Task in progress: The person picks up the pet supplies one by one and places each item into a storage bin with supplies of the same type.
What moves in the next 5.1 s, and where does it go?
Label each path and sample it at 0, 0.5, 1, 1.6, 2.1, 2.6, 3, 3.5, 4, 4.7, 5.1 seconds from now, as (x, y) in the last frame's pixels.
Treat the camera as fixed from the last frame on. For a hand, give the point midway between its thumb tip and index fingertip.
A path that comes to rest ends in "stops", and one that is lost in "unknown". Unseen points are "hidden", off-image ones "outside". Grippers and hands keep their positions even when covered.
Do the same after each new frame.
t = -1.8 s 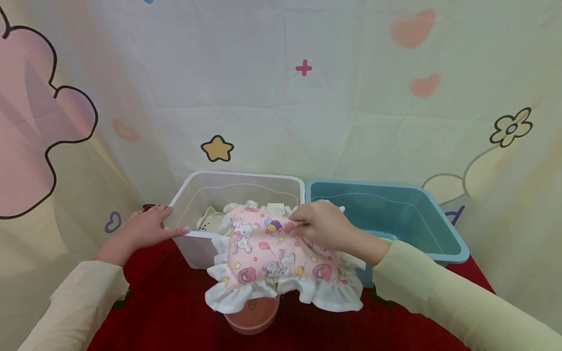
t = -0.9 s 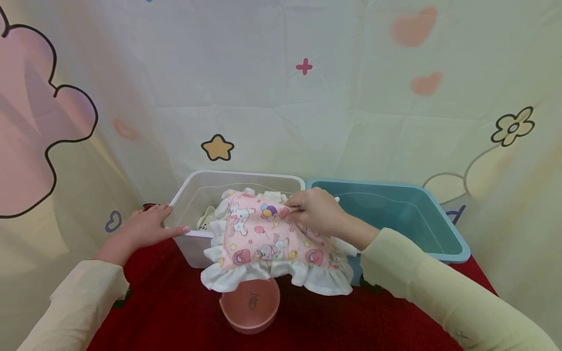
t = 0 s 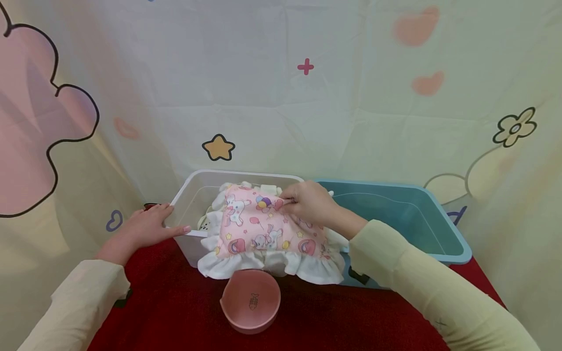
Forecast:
pink ruffled pet pillow: (271, 230) (268, 225) (265, 218) (261, 212) (257, 209) (256, 203) (254, 199) (252, 196) (248, 193) (246, 187) (245, 187)
right hand: (282, 207) (279, 202) (276, 197) (271, 192) (269, 187) (268, 182) (268, 178) (266, 177) (262, 175) (263, 169) (263, 169)

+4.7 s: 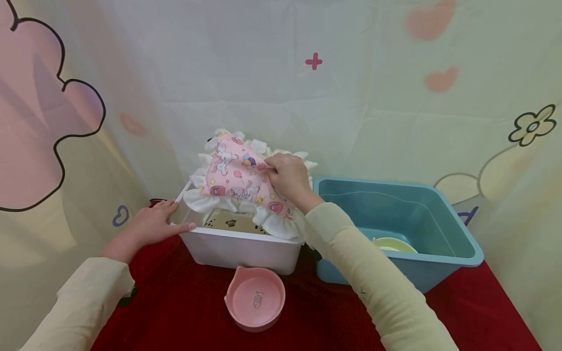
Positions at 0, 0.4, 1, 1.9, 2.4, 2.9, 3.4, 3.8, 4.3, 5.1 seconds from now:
pink ruffled pet pillow: (250, 184) (250, 184) (249, 183) (247, 195) (248, 198) (248, 201) (248, 206) (247, 208) (247, 210) (247, 214)
right hand: (268, 167) (268, 166) (267, 167) (265, 180) (265, 183) (264, 188) (262, 193) (263, 194) (263, 197) (264, 202)

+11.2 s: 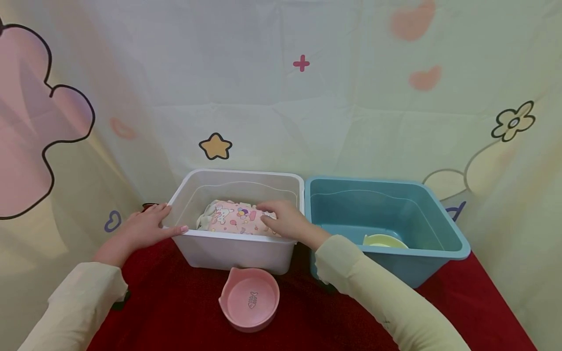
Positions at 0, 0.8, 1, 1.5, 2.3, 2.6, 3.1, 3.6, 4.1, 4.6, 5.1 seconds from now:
right hand: (262, 210) (266, 212) (266, 215) (265, 222) (264, 235) (265, 240) (266, 250) (267, 259) (268, 267) (267, 274) (265, 280)

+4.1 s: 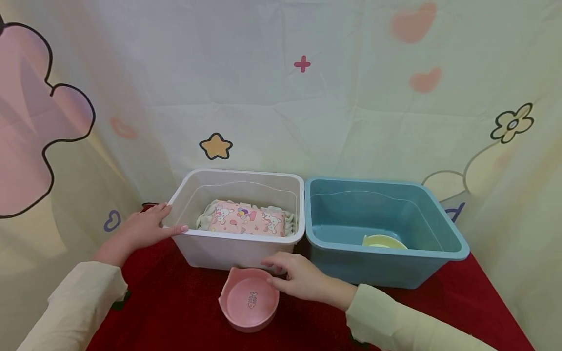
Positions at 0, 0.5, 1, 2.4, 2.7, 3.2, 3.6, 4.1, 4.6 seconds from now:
right hand: (268, 267) (267, 274) (265, 280) (266, 286) (264, 288) (265, 287) (266, 284) (269, 280) (272, 280)

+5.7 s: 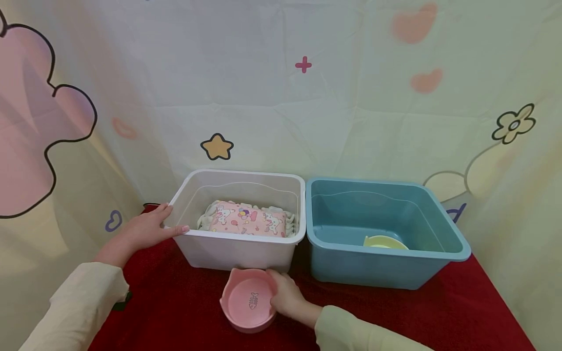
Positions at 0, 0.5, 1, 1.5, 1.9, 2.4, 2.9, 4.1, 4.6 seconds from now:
pink cat-ear pet bowl: (250, 300) (251, 301) (252, 300) (254, 302) (255, 305) (258, 304) (261, 302) (268, 298) (272, 296)
right hand: (274, 279) (274, 277) (276, 275) (276, 276) (277, 277) (279, 273) (280, 271) (287, 265) (290, 263)

